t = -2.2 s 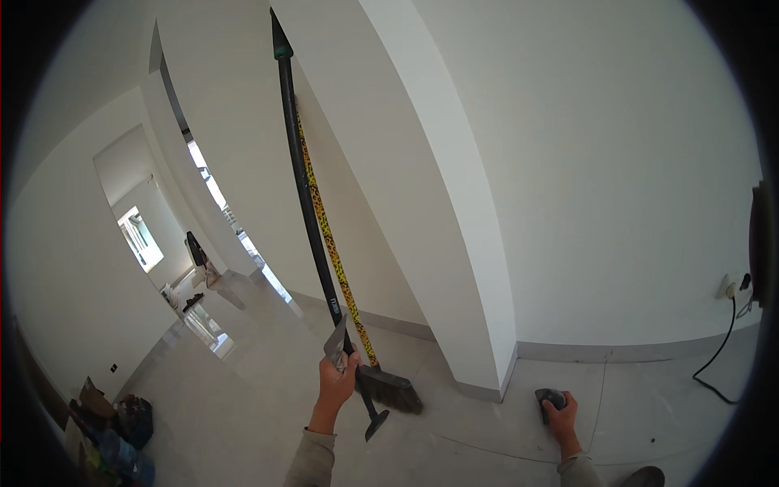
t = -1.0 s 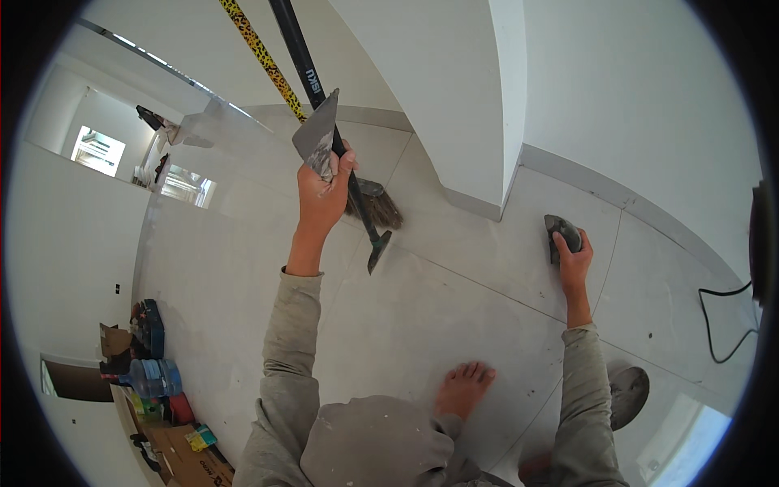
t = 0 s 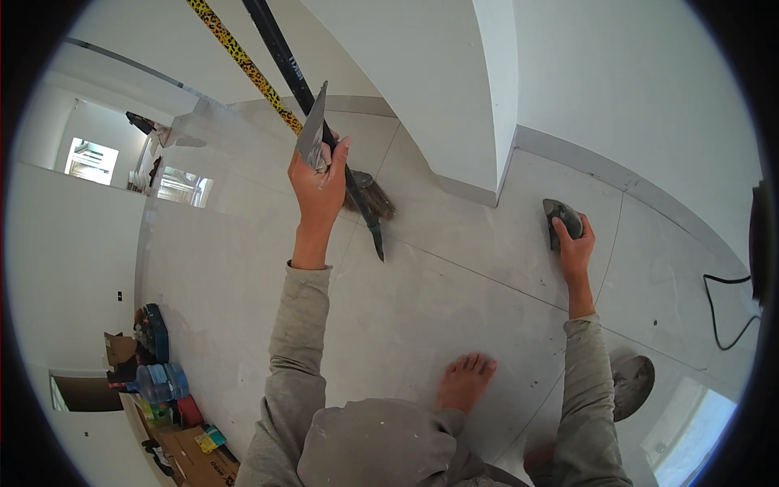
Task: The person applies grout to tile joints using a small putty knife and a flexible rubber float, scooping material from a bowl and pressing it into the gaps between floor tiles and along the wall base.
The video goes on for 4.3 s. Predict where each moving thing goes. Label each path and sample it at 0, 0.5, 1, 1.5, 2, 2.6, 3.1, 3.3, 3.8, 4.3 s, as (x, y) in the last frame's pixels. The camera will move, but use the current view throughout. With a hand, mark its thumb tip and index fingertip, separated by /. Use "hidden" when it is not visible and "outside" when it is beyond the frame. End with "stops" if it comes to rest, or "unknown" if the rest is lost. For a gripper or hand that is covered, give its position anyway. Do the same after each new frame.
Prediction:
black long-handled floor squeegee: (296, 75) (291, 71) (307, 108) stops
putty knife with yellow-green handle: (314, 139) (301, 138) (468, 290) (446, 243) (457, 244) stops
dark rubber grout float: (561, 222) (562, 222) (560, 260) (562, 271) (529, 272) (543, 263) (554, 254) (563, 258) (589, 261) (591, 268)
left hand: (345, 137)/(327, 156) (336, 137)/(320, 141) (450, 307)/(446, 289) (437, 262)/(432, 239) (514, 294)/(512, 277) (523, 272)/(521, 245) (546, 253)/(549, 239) (544, 225)/(546, 211) (529, 167)/(508, 153) (531, 171)/(513, 155)
right hand: (556, 215)/(562, 211) (556, 215)/(562, 212) (568, 252)/(566, 246) (570, 266)/(568, 259) (535, 275)/(535, 264) (541, 272)/(551, 262) (547, 266)/(563, 253) (561, 267)/(573, 258) (589, 270)/(599, 261) (590, 278)/(601, 269)

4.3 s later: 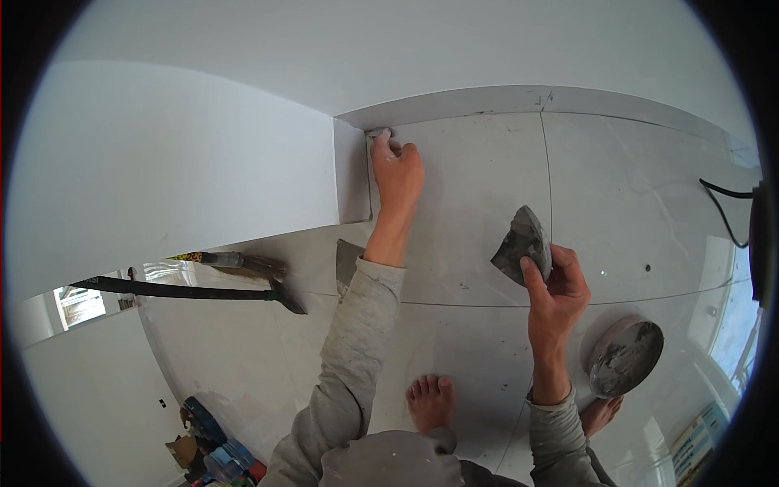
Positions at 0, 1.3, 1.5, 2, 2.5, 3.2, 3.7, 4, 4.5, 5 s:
dark rubber grout float: (522, 246) (546, 262) (545, 259) (541, 262) (554, 267) (561, 265) (552, 264) (559, 260) (555, 257) (547, 263)
left hand: (406, 144)/(382, 131) (403, 163)/(368, 146) (407, 148)/(371, 141) (415, 135)/(372, 130) (486, 141)/(439, 125) (411, 136)/(369, 131) (466, 124)/(423, 123) (445, 141)/(393, 131) (401, 146)/(358, 131) (443, 128)/(396, 127)
right hand: (524, 261)/(539, 242) (548, 277)/(562, 259) (549, 273)/(561, 256) (544, 276)/(558, 257) (557, 281)/(571, 265) (563, 280)/(577, 265) (558, 276)/(570, 260) (565, 273)/(578, 258) (561, 271)/(573, 254) (553, 275)/(565, 259)

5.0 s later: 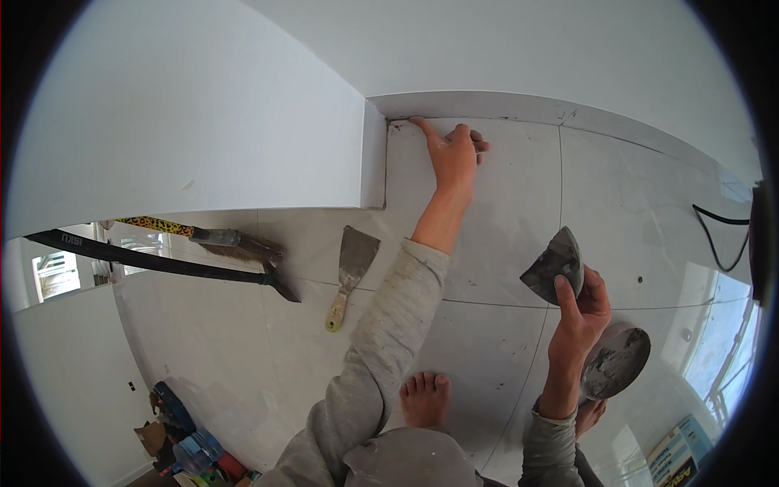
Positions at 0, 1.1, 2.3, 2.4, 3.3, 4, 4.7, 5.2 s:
dark rubber grout float: (554, 265) (401, 130) (381, 124) (386, 125) (462, 230) (468, 233) (522, 188) (523, 189)
left hand: (465, 127)/(414, 120) (419, 263)/(423, 252) (410, 267)/(415, 253) (414, 265)/(417, 253) (438, 211)/(422, 187) (451, 222)/(446, 201) (426, 147)/(374, 113) (411, 138)/(361, 105)
right hand: (560, 277)/(570, 262) (400, 129)/(401, 114) (385, 119)/(405, 115) (377, 121)/(396, 116) (476, 222)/(486, 216) (478, 229)/(488, 226) (528, 189)/(541, 186) (528, 195)/(545, 190)

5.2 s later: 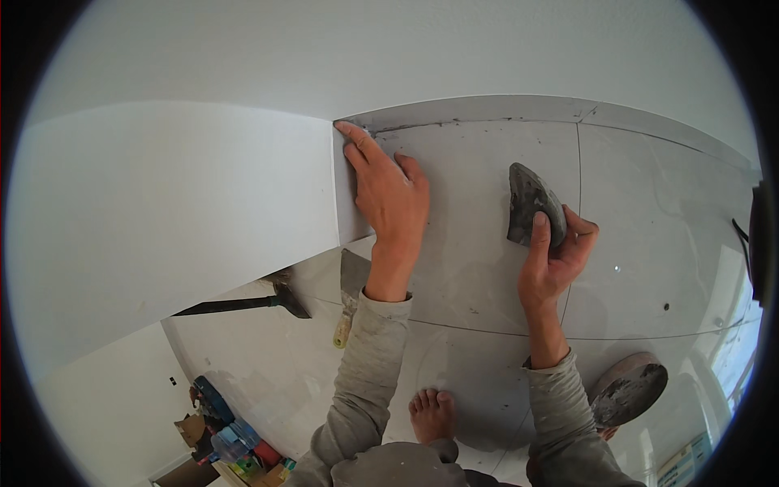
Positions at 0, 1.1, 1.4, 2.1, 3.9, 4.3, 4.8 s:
dark rubber grout float: (534, 206) (532, 208) (530, 208) (530, 209) (503, 195) (416, 151) (392, 147)
left hand: (402, 152)/(337, 123) (398, 154)/(390, 138) (384, 133)/(378, 131) (423, 149)/(390, 143) (431, 200)/(429, 186) (413, 243)/(411, 233) (411, 247)/(407, 235)
right hand: (539, 215)/(561, 206) (539, 215)/(560, 206) (536, 214)/(557, 204) (537, 212)/(557, 203) (503, 192)/(521, 180) (412, 147)/(435, 135) (388, 145)/(404, 135)

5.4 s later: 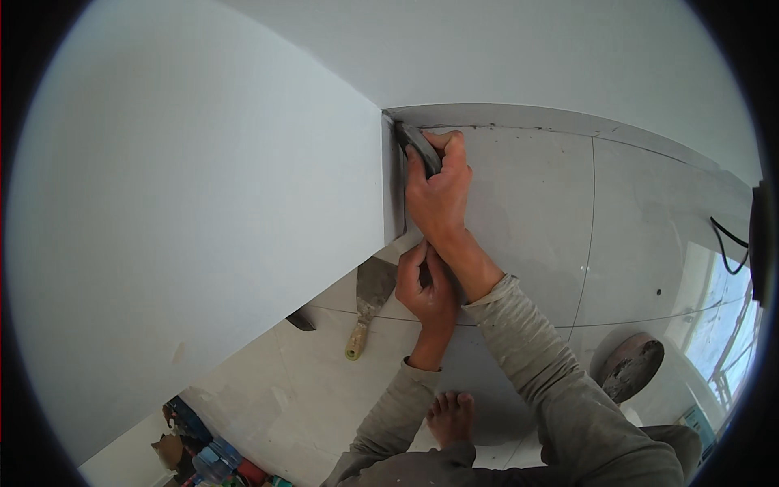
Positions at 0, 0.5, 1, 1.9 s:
dark rubber grout float: (417, 147) (435, 158) (418, 146) (418, 166)
right hand: (412, 146)/(425, 137) (433, 156)/(450, 149) (416, 140)/(432, 134) (416, 160)/(439, 152)

